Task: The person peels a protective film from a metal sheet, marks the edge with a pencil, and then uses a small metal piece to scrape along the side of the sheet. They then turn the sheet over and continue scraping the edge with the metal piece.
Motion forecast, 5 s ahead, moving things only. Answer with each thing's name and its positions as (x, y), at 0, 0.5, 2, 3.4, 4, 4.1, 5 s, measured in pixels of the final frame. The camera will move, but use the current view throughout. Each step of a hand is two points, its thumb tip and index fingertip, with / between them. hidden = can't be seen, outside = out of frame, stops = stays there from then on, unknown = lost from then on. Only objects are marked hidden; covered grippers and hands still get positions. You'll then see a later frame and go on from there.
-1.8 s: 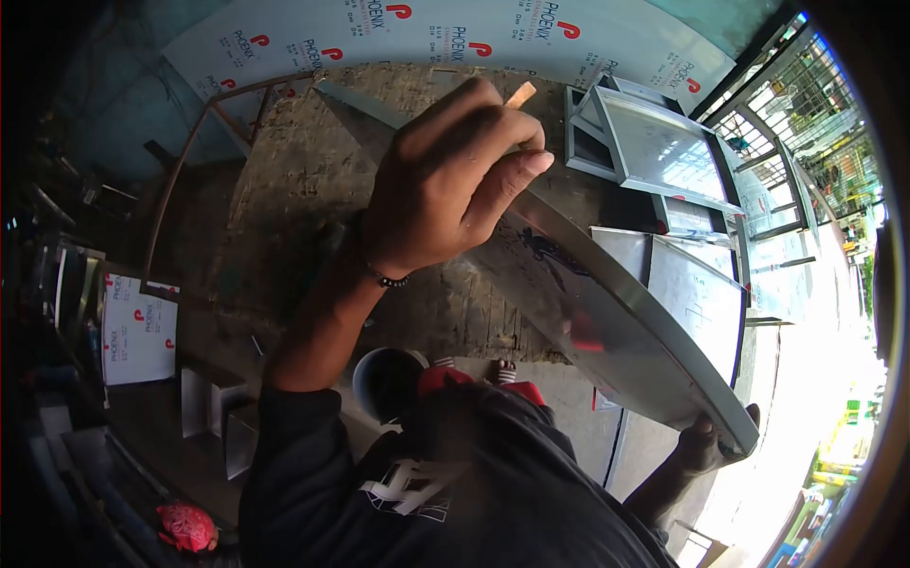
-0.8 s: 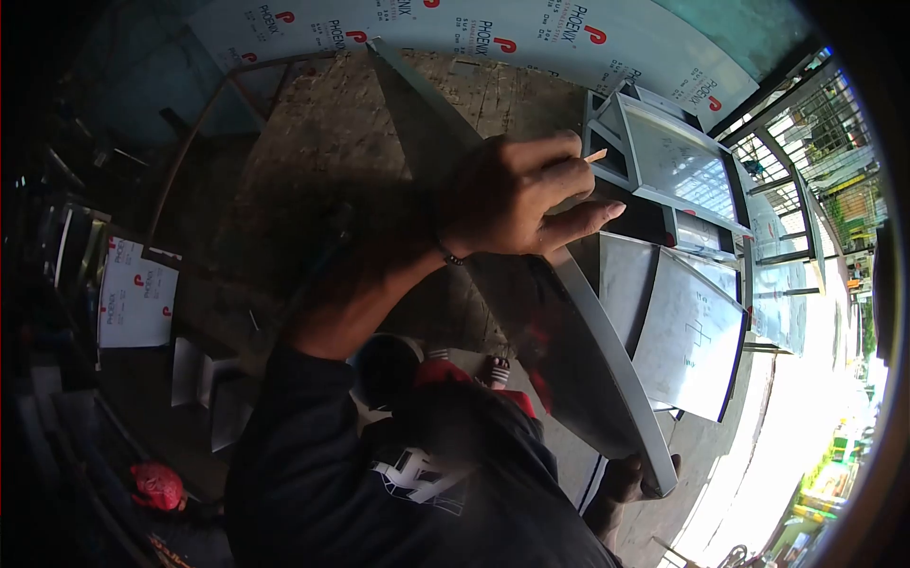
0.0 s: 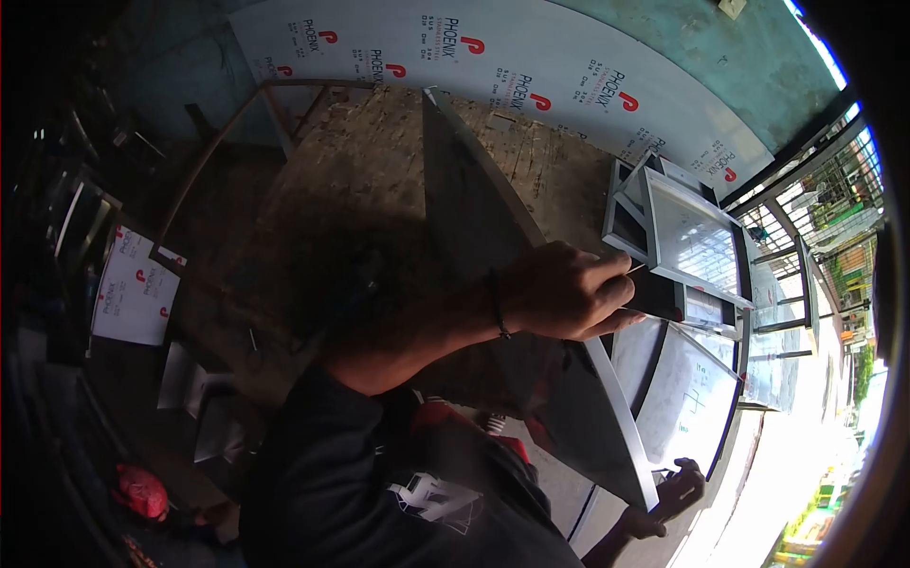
stainless steel sheet with folded edges and printed film: (505, 256) (485, 244) (502, 280) (507, 290) (508, 286) (509, 287) (506, 272)
left hand: (630, 317)/(609, 292) (640, 304)/(627, 277) (436, 109)/(435, 120) (436, 81)/(427, 85) (426, 97)/(434, 94) (424, 97)/(433, 96) (429, 84)/(431, 76)
right hand: (663, 524)/(694, 463) (613, 377)/(658, 314) (465, 149)/(488, 99) (459, 145)/(474, 137) (463, 142)/(476, 138) stops

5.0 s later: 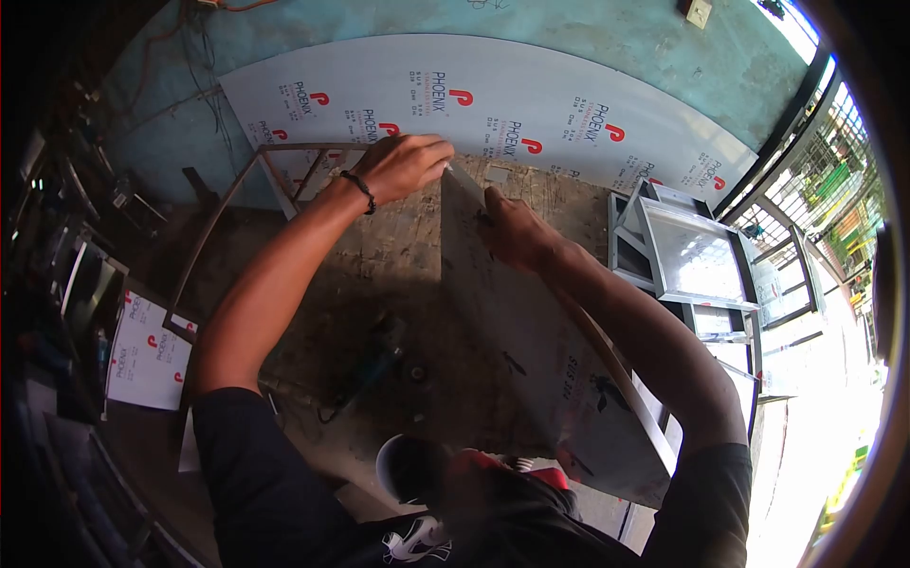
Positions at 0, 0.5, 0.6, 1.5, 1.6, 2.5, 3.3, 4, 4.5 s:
stainless steel sheet with folded edges and printed film: (533, 334) (537, 335) (530, 329) (539, 338) (556, 345) (612, 368) (624, 277) (612, 378) (703, 371)
small copper-colored metal scraper piece: hidden hidden (369, 290) hidden hidden hidden hidden (217, 239) hidden
left hand: (442, 160)/(442, 151) (373, 165)/(368, 167) (375, 277)/(374, 279) (400, 474)/(398, 476) (405, 477)/(403, 479) (471, 354)/(497, 356) (359, 247)/(377, 236) (200, 261)/(243, 226) (642, 104)/(554, 149)
right hand: (485, 218)/(493, 212) (487, 215)/(500, 206) (487, 215)/(506, 210) (556, 236)/(567, 229) (593, 255)/(599, 237) (758, 438)/(776, 380) (855, 198)/(828, 138) (762, 348)/(756, 305) (784, 331)/(794, 250)

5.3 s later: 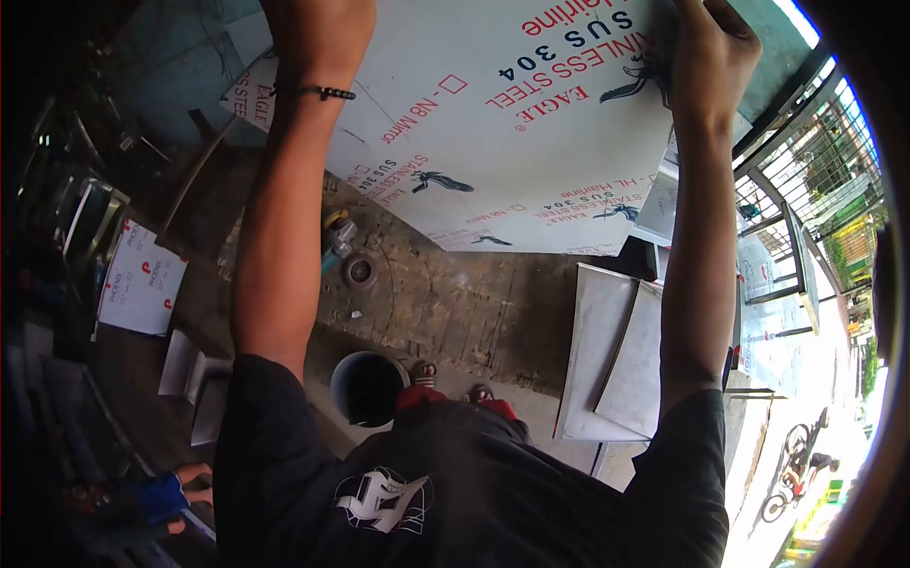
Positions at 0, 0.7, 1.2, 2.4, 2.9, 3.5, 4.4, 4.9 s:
stainless steel sheet with folded edges and printed film: (491, 121) (455, 112) (461, 125) (433, 103) (452, 86) (472, 96) (409, 85) (437, 78)
small copper-colored metal scraper piece: hidden hidden hidden (300, 29) (365, 1) outside outside outside
left hand: outside outside (285, 225)/(293, 237) (296, 36)/(321, 50) (356, 8)/(381, 26) outside outside outside
right hand: outside (607, 11)/(628, 9) (613, 40)/(629, 35) (548, 17)/(601, 19) (556, 32)/(588, 29) (556, 16)/(582, 21) outside/(610, 34) (684, 6)/(606, 34)

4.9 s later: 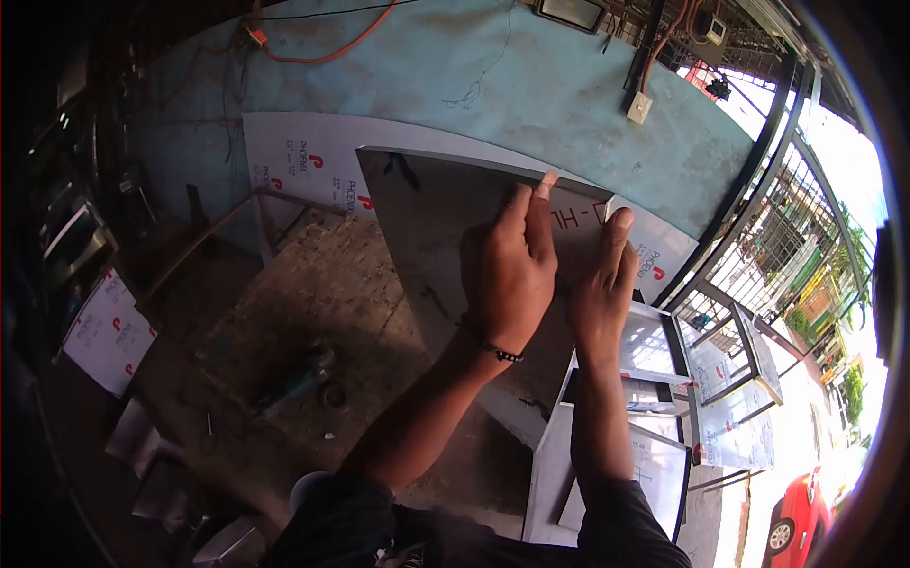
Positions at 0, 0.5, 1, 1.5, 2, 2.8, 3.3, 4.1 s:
stainless steel sheet with folded edges and printed film: (448, 263) (457, 291) (435, 301) (429, 277) (456, 254) (458, 252) (473, 269) (464, 271)
small copper-colored metal scraper piece: (549, 180) (530, 179) (512, 179) (495, 178) (558, 185) (587, 198) (404, 166) (410, 167)
left hand: (537, 189)/(539, 182) (548, 196)/(541, 200) (518, 201)/(514, 197) (487, 197)/(491, 181) (543, 199)/(548, 191) (570, 215)/(568, 217) (390, 172)/(397, 168) (416, 174)/(428, 170)
right hand: (622, 207)/(567, 227) (577, 206)/(607, 189) (569, 202)/(591, 203) (551, 222)/(570, 207) (603, 212)/(573, 224) (613, 208)/(580, 215) (556, 230)/(570, 232) (552, 247)/(569, 237)

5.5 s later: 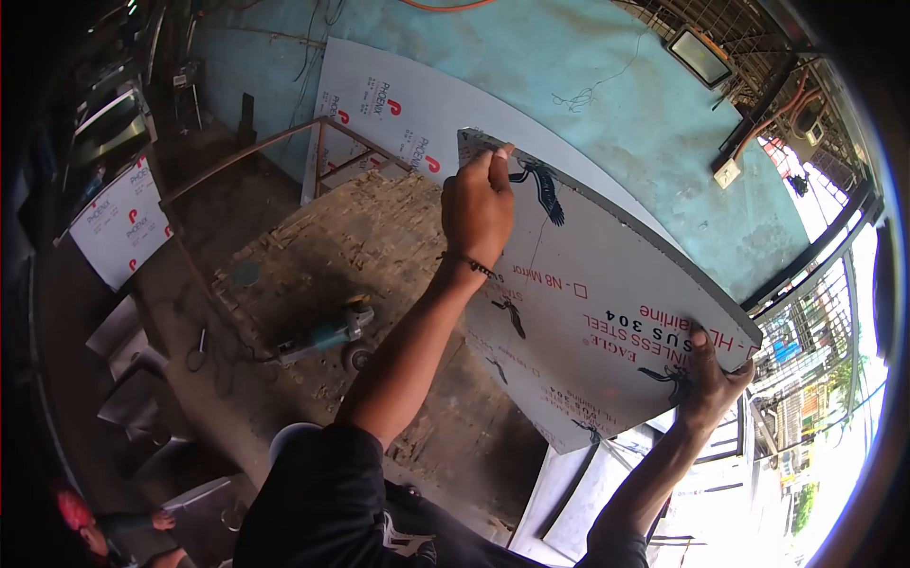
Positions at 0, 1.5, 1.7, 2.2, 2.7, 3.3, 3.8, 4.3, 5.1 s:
stainless steel sheet with folded edges and printed film: (583, 305) (581, 297) (584, 298) (580, 296) (583, 298) (579, 291) (552, 261) (563, 269) (601, 295)
small copper-colored metal scraper piece: (508, 149) (502, 149) (504, 153) (497, 145) (474, 133) (473, 129) (655, 225) (706, 250) (720, 292)
left hand: (504, 141)/(512, 138) (489, 154)/(488, 166) (488, 152)/(485, 168) (484, 149)/(487, 151) (470, 136)/(470, 147) (467, 133)/(471, 131) (640, 234)/(633, 238) (698, 262)/(681, 276) (711, 309)/(705, 309)
right hand: (697, 328)/(710, 317) (706, 335)/(716, 321) (706, 336)/(715, 320) (709, 335)/(716, 320) (709, 332)/(718, 318) (707, 324)/(715, 310) (700, 309)/(704, 300) (712, 282)/(701, 275) (675, 311)/(685, 295)

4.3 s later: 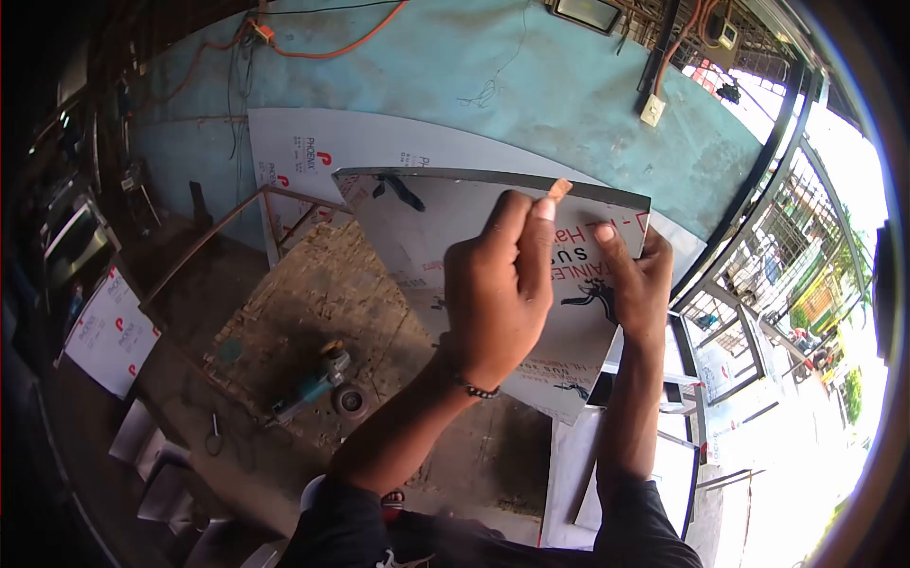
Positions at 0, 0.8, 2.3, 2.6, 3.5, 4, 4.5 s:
stainless steel sheet with folded edges and printed film: (441, 263) (471, 275) (469, 270) (478, 277) (479, 281) (508, 290) (500, 290)
small copper-colored metal scraper piece: (559, 189) (594, 224) (569, 217) (591, 225) (605, 257) (641, 266) (615, 254)
left hand: (548, 205)/(544, 226) (589, 245)/(584, 248) (583, 239)/(582, 258) (583, 242)/(578, 254) (594, 272)/(585, 276) (632, 282)/(625, 283) (611, 269)/(607, 284)
right hand: (602, 218)/(596, 216) (562, 263)/(576, 242) (578, 259)/(590, 258) (586, 262)/(597, 270) (583, 278)/(589, 260) (588, 279)/(604, 274) (582, 274)/(596, 269)

